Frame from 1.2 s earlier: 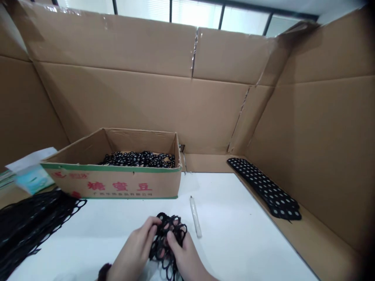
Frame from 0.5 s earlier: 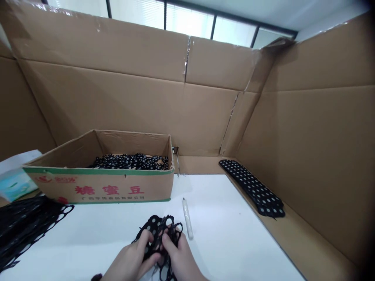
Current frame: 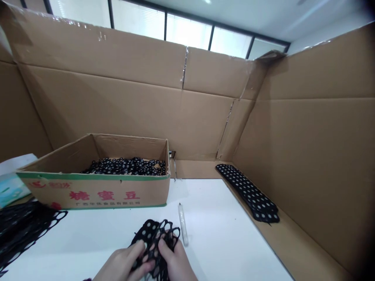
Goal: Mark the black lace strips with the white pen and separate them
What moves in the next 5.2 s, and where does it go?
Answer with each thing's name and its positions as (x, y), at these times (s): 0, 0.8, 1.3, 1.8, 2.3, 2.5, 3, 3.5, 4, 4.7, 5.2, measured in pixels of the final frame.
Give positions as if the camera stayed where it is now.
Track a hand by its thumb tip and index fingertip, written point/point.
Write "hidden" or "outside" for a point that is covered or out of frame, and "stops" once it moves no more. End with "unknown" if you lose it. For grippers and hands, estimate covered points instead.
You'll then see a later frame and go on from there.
black lace strip bundle: (156, 244) (157, 251) (161, 254) (159, 253) (159, 249) (160, 248) (163, 243) (165, 248) (163, 251) (162, 247) (161, 247)
small black lace piece: hidden hidden hidden hidden (103, 149) (119, 152) hidden hidden hidden hidden hidden
left hand: (149, 262)/(140, 265) (150, 222)/(152, 215) (159, 233)/(162, 225) (157, 226)/(157, 228) (103, 147)/(102, 141) (117, 141)/(118, 145) (144, 201)/(144, 196) (158, 242)/(162, 238) (154, 231)/(161, 228) (133, 192)/(133, 199) (131, 149)/(126, 152)

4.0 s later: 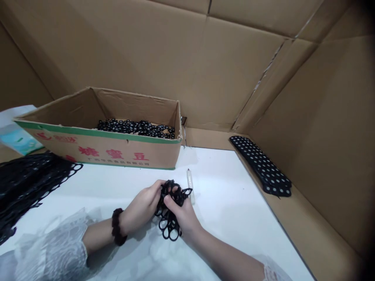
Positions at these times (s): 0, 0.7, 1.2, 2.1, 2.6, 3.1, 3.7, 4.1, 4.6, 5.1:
black lace strip bundle: (172, 207) (171, 203) (170, 204) (174, 201) (168, 199) (175, 198) (176, 206) (174, 208) (172, 202) (178, 199)
left hand: (164, 190)/(170, 188) (140, 152)/(141, 159) (135, 103)/(130, 108) (156, 182)/(158, 182) (133, 146)/(137, 141) (167, 183)/(163, 177) (170, 199)/(172, 193) (170, 184)/(167, 194) (133, 116)/(132, 111) (171, 195)/(168, 180)
right hand: (168, 195)/(167, 189) (173, 192)/(173, 194) (177, 187)/(172, 193) (178, 186)/(174, 190) (174, 188)/(173, 193) (180, 185)/(175, 185) (173, 191)/(171, 188) (170, 193)/(168, 201) (168, 195)/(168, 196) (176, 186)/(174, 186)

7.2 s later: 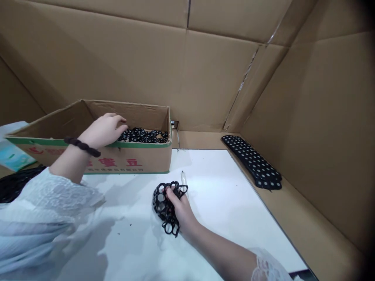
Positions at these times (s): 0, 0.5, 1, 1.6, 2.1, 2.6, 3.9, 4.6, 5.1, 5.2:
black lace strip bundle: (168, 205) (170, 204) (169, 207) (166, 211) (165, 207) (168, 205) (170, 199) (169, 197) (172, 197) (172, 199)
left hand: (125, 124)/(124, 119) (165, 202)/(160, 189) (165, 193)/(162, 191) (163, 192)/(164, 194) (156, 180)/(161, 179) (141, 121)/(136, 114) (161, 191)/(162, 190) (124, 132)/(125, 122) (162, 189)/(163, 182) (161, 188)/(164, 183)
right hand: (168, 190)/(165, 190) (167, 192)/(165, 190) (166, 192)/(165, 192) (165, 197)/(164, 194) (169, 194)/(169, 196) (167, 190)/(166, 193) (164, 192)/(165, 205) (168, 192)/(164, 197) (168, 194)/(164, 203) (168, 196)/(163, 205)

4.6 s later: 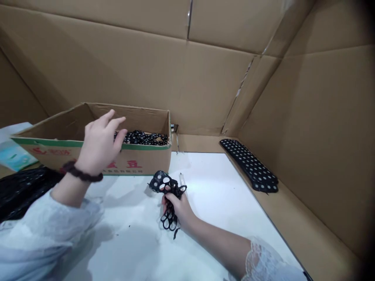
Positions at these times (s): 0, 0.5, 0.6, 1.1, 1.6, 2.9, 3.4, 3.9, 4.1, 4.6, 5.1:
black lace strip bundle: (168, 197) (171, 198) (171, 200) (168, 203) (171, 205) (169, 205) (168, 202) (164, 210) stops
left hand: (127, 134)/(127, 124) (161, 190)/(162, 183) (160, 189)/(163, 184) (158, 194)/(160, 193) (163, 199)/(166, 195) (163, 190)/(165, 188) (156, 179)/(158, 182) (94, 125)/(88, 115) (114, 131)/(109, 122) (161, 193)/(162, 194) (152, 195)/(165, 188)
right hand: (167, 193)/(163, 198) (167, 195)/(163, 204) (167, 197)/(162, 206) (161, 197)/(160, 199) (166, 191)/(165, 192) (165, 192)/(162, 197) (164, 194)/(164, 197) (158, 205)/(160, 197) (159, 200)/(157, 196) (161, 197)/(155, 201) (163, 199)/(157, 200)

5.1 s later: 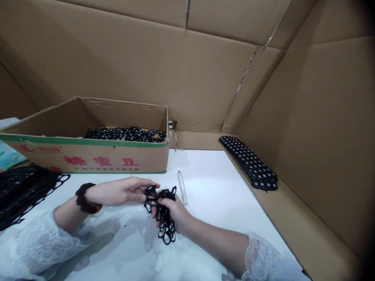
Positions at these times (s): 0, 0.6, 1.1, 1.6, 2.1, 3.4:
left hand: (148, 195)/(161, 187) (128, 166)/(135, 163) (151, 185)/(159, 177) (157, 197)/(165, 191) (157, 193)/(165, 190) (105, 112)/(101, 97)
right hand: (159, 199)/(153, 199) (160, 197)/(156, 196) (158, 196)/(154, 191) (160, 192)/(157, 201) (159, 194)/(158, 196) (158, 195)/(156, 196)

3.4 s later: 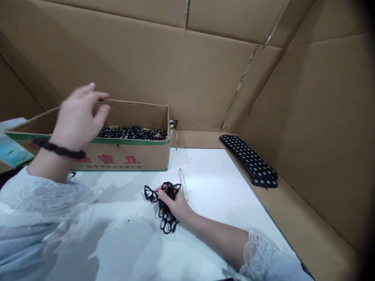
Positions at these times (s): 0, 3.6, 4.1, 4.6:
right hand: (160, 192)/(157, 193) (262, 141)/(265, 134) (244, 165)/(254, 158) (256, 161)/(260, 160)

